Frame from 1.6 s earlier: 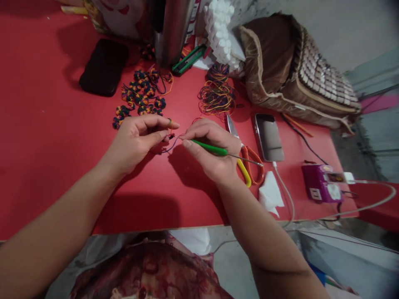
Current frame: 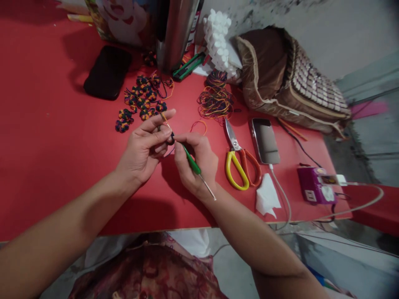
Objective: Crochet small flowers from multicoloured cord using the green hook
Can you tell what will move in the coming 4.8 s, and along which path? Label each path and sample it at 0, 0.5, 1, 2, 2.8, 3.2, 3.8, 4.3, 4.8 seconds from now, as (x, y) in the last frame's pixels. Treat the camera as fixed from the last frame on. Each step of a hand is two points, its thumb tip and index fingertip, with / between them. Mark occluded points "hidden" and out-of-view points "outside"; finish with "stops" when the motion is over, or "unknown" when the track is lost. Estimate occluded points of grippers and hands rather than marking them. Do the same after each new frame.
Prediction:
green crochet hook: (193, 163) (190, 161) (195, 161) (212, 149) (218, 143) (223, 149) (204, 166) (198, 167) (182, 165)
small multicoloured crochet flower with cord tail: (170, 139) (165, 139) (159, 138) (162, 149) (171, 151) (172, 144) (174, 143) (168, 140) (171, 134)
left hand: (177, 131)/(175, 113) (168, 131)/(173, 115) (165, 128)/(173, 114) (168, 146)/(181, 136) (175, 156)/(186, 143) (178, 149)/(186, 133) (181, 137)/(184, 127) (174, 130)/(179, 124) (173, 129)/(175, 118)
right hand: (173, 146)/(169, 141) (170, 151)/(165, 141) (174, 154)/(168, 141) (194, 147)/(187, 144) (202, 134)/(194, 144) (199, 140)/(192, 142) (179, 153)/(170, 146) (177, 154)/(169, 146) (174, 151)/(164, 135)

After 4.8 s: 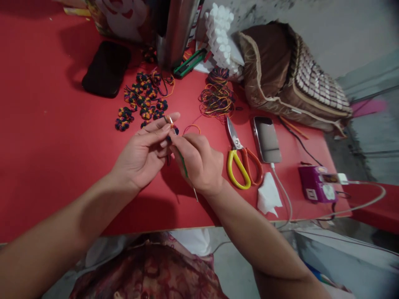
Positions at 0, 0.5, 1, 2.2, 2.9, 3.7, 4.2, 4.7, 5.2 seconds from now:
green crochet hook: (184, 164) (195, 161) (221, 140) (210, 143) (207, 152) (201, 149) (201, 150) (204, 147) (205, 150)
small multicoloured crochet flower with cord tail: (173, 133) (172, 132) (174, 147) (175, 133) stops
left hand: (175, 128)/(177, 116) (176, 126)/(176, 119) (184, 136)/(189, 134) (179, 132)/(179, 122) (179, 127)/(175, 116) (176, 129)/(174, 118) stops
right hand: (175, 150)/(165, 134) (177, 147)/(172, 140) (199, 130)/(195, 139) (193, 130)/(186, 130) (185, 137)/(179, 133) (184, 138)/(179, 130) (183, 137)/(177, 131) (186, 135)/(182, 128) (186, 139)/(179, 132)

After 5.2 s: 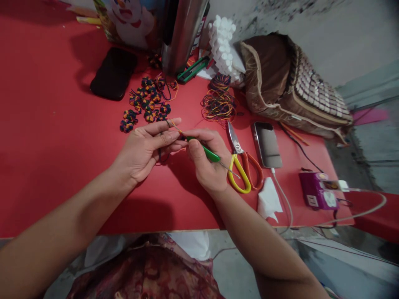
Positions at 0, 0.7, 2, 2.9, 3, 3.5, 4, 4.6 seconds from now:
green crochet hook: (207, 152) (204, 153) (217, 151) (217, 146) (214, 141) (211, 138) (209, 138) (204, 140)
small multicoloured crochet flower with cord tail: (181, 135) (180, 135) (172, 133) (181, 145) (180, 139) (180, 136) (178, 137) (181, 134)
left hand: (178, 133)/(180, 121) (178, 130)/(179, 119) (176, 131)/(178, 119) (187, 143)/(189, 133) (185, 136)/(186, 129) (180, 129)/(180, 132) (188, 130)/(179, 137) (188, 137)/(177, 138)
right hand: (189, 141)/(182, 135) (185, 143)/(179, 133) (195, 145)/(188, 135) (202, 135)/(191, 137) (204, 128)/(192, 131) (200, 125)/(189, 130) (196, 127)/(187, 129) (182, 134)/(180, 131)

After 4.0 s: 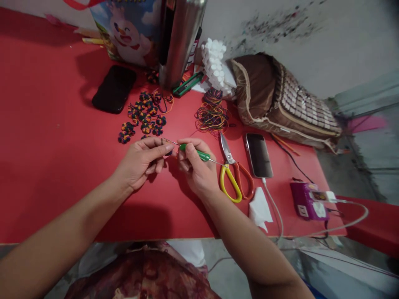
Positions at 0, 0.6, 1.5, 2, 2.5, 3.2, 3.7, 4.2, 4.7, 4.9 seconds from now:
green crochet hook: (197, 153) (194, 154) (204, 146) (197, 157) (199, 155) (211, 161) hidden hidden hidden hidden
small multicoloured crochet flower with cord tail: (170, 151) (173, 147) (183, 148) (175, 149) (168, 153) (163, 150) (174, 152) stops
left hand: (179, 145)/(171, 151) (179, 151)/(170, 150) (146, 124)/(151, 151) (179, 148)/(173, 150) (177, 145)/(166, 152) (173, 145)/(161, 147) (179, 153)/(170, 153) (177, 153)/(171, 154) (181, 153)/(171, 153) (180, 152)/(170, 152)
right hand: (185, 143)/(178, 143) (174, 148)/(172, 144) (188, 142)/(188, 141) (177, 150)/(175, 146) (181, 146)/(178, 144) (195, 157)/(213, 175) (172, 152)/(174, 153) (176, 152)/(175, 153) (180, 153)/(181, 157) (184, 145)/(183, 150)

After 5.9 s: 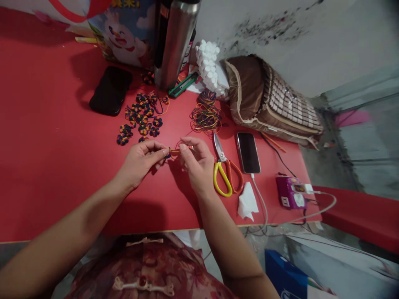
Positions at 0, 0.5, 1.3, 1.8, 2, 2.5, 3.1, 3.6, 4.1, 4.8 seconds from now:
small multicoloured crochet flower with cord tail: (169, 154) (169, 152) (169, 154) (169, 155) (169, 154) (164, 146) (166, 146) (163, 155) (160, 139) (158, 139)
left hand: (172, 150)/(167, 154) (170, 147)/(168, 151) (171, 153)/(164, 157) (170, 152)/(161, 156) (168, 152)/(159, 155) (163, 134)/(160, 141) (170, 148)/(161, 145) (171, 146)/(165, 144) (163, 144)/(162, 135) (161, 142)/(156, 138)
right hand: (176, 146)/(178, 144) (169, 151)/(173, 154) (169, 149)/(174, 156) (170, 149)/(175, 156) (171, 148)/(176, 155) (157, 146)/(168, 150) (166, 145)/(169, 141) (163, 151)/(171, 152) (165, 143)/(174, 145) (163, 144)/(170, 146)

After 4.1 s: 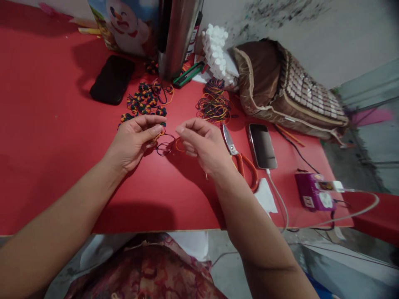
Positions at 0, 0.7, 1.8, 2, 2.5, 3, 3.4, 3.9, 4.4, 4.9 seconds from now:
small multicoloured crochet flower with cord tail: (163, 125) (160, 125) (159, 126) (159, 126) (161, 128) (168, 132) (168, 134) (164, 134) (165, 135) (169, 137)
left hand: (167, 130)/(165, 121) (164, 128)/(158, 123) (163, 130)/(161, 118) (161, 130)/(161, 118) (163, 131)/(160, 124) (169, 135)/(166, 128) (171, 137)/(168, 132) (168, 136)/(164, 130) (169, 137)/(166, 131) (176, 132)/(170, 134)
right hand: (169, 125)/(179, 132) (166, 130)/(174, 134) (165, 136)/(172, 140) (167, 139)/(173, 142) (175, 130)/(183, 134) (178, 121)/(183, 127) (177, 122)/(179, 130) (174, 125)/(180, 134) (179, 120)/(187, 131) (179, 119)/(185, 129)

